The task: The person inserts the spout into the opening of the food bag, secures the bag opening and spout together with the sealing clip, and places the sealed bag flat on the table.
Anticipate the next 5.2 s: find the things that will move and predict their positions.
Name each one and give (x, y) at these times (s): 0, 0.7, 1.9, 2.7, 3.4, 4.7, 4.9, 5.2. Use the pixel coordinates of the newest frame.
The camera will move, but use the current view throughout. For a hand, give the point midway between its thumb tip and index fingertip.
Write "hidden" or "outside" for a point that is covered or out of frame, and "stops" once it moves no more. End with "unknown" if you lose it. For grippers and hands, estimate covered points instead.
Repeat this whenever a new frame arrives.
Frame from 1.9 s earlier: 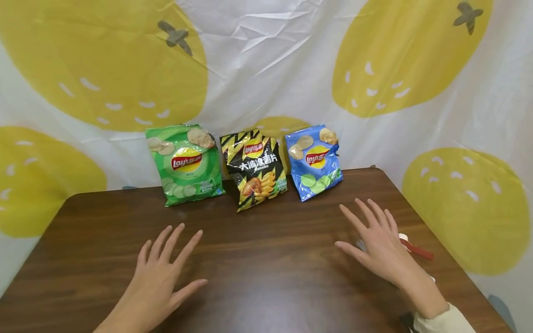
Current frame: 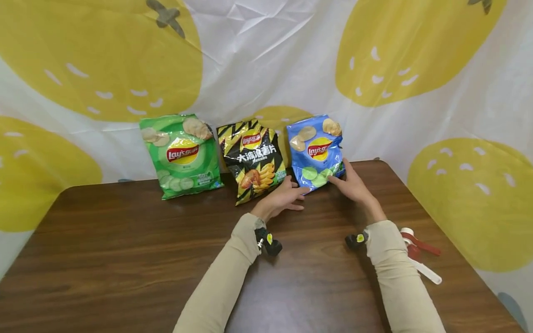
blue Lay's chip bag: (316, 153) (322, 159) (309, 170) (282, 198) (265, 225) (260, 223) stops
left hand: (301, 180) (300, 186) (291, 199) (255, 223) (238, 250) stops
right hand: (336, 164) (343, 180) (342, 186) (315, 217) (299, 243) (389, 228) (386, 232) (382, 240)

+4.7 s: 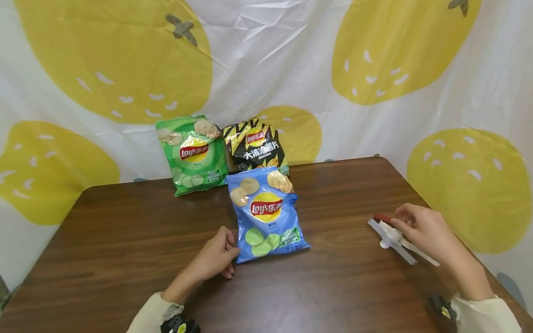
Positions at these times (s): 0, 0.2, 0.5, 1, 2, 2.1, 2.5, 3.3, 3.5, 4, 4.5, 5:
gray sealing clip: (391, 241) (391, 241) (391, 241) (383, 243) (321, 235) (312, 238) (288, 241) (290, 240) (292, 245) (280, 251) (275, 262) (275, 268)
white capped spout: (394, 235) (394, 235) (394, 235) (384, 229) (331, 230) (322, 233) (298, 234) (294, 227) (298, 228) (289, 246) (284, 257) (286, 263)
left hand: (243, 242) (243, 242) (243, 242) (244, 241) (268, 237) (277, 236) (282, 229) (299, 240) (298, 245) (276, 253) (265, 266) (268, 273)
right hand: (388, 217) (386, 221) (382, 229) (379, 228) (328, 227) (320, 229) (296, 231) (291, 223) (294, 225) (288, 248) (285, 259) (287, 267)

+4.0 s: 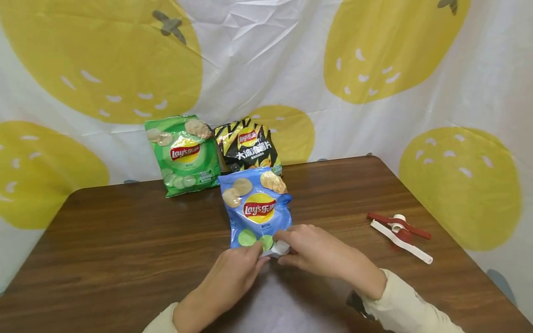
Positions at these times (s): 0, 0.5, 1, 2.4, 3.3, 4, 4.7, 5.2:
blue Lay's chip bag: (258, 211) (258, 211) (258, 211) (258, 211) (258, 211) (255, 205) (244, 205) (245, 211)
gray sealing clip: (272, 253) (267, 264) (266, 269) (269, 279) (277, 267) stops
white capped spout: (281, 247) (276, 258) (277, 265) (279, 271) (290, 229) (278, 211) (273, 217) (273, 222)
left hand: (268, 254) (258, 267) (260, 275) (263, 274) (239, 235) (234, 197) (217, 171) (254, 187)
right hand: (280, 249) (278, 260) (280, 268) (282, 266) (292, 226) (282, 207) (276, 213) (275, 219)

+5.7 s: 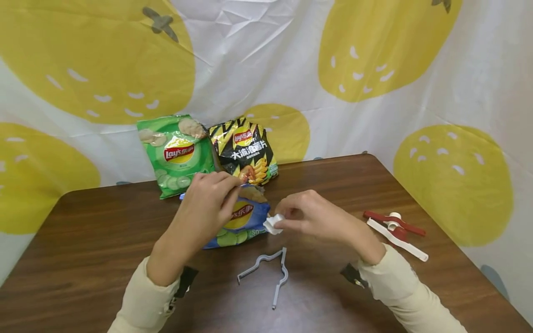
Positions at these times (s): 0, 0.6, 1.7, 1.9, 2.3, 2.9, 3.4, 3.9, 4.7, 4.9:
blue Lay's chip bag: (235, 216) (237, 217) (238, 220) (238, 220) (239, 221) (240, 221) (242, 219) (249, 220) (247, 234) (242, 230)
white capped spout: (274, 224) (276, 198) (267, 201) (266, 201) (269, 200) (268, 203) (269, 200) (271, 198) (261, 202) (255, 199)
left hand: (246, 186) (251, 190) (259, 196) (258, 195) (258, 195) (255, 188) (258, 184) (267, 203) (260, 200) (254, 197)
right hand: (277, 219) (279, 195) (267, 195) (265, 200) (266, 201) (263, 203) (265, 199) (269, 196) (264, 199) (275, 193)

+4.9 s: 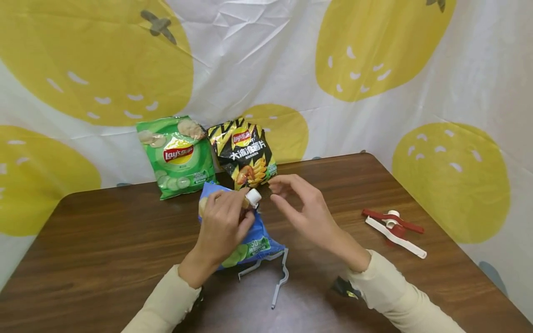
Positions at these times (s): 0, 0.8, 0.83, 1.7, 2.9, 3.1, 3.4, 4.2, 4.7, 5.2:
blue Lay's chip bag: (241, 228) (222, 217) (222, 217) (223, 221) (240, 232) (239, 232) (236, 225) (240, 235) (242, 239) (243, 239)
gray sealing clip: (274, 268) (269, 277) (269, 277) (274, 267) (268, 197) (269, 198) (272, 198) (249, 221) (253, 206) (256, 204)
white capped spout: (253, 198) (235, 191) (236, 191) (242, 192) (261, 203) stops
left hand: (253, 197) (237, 189) (237, 189) (241, 197) (260, 205) (261, 206) (258, 206) (255, 204) (258, 200) (257, 198)
right hand: (273, 191) (283, 271) (283, 271) (292, 270) (277, 202) (278, 203) (280, 203) (264, 228) (265, 218) (268, 214)

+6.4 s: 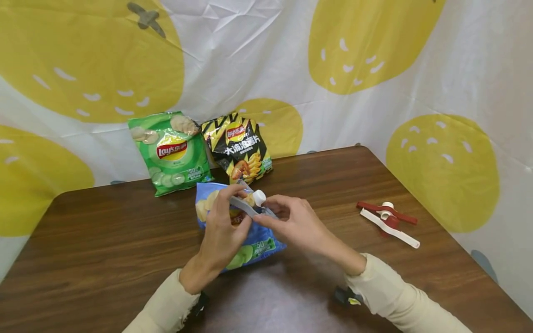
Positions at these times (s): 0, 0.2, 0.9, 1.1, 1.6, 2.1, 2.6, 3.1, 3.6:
blue Lay's chip bag: (239, 227) (235, 226) (238, 230) (235, 227) (235, 235) (233, 247) (243, 242) (243, 245) (242, 252)
gray sealing clip: (252, 208) (250, 207) (249, 202) (249, 201) (250, 196) (240, 200) (243, 199) (241, 198) (251, 203)
white capped spout: (259, 197) (259, 197) (261, 200) (261, 201) (264, 197) (253, 200) (254, 198) (254, 200) (262, 210)
left hand: (250, 197) (250, 198) (255, 198) (256, 200) (236, 183) (229, 203) (240, 189) (244, 187) (255, 199)

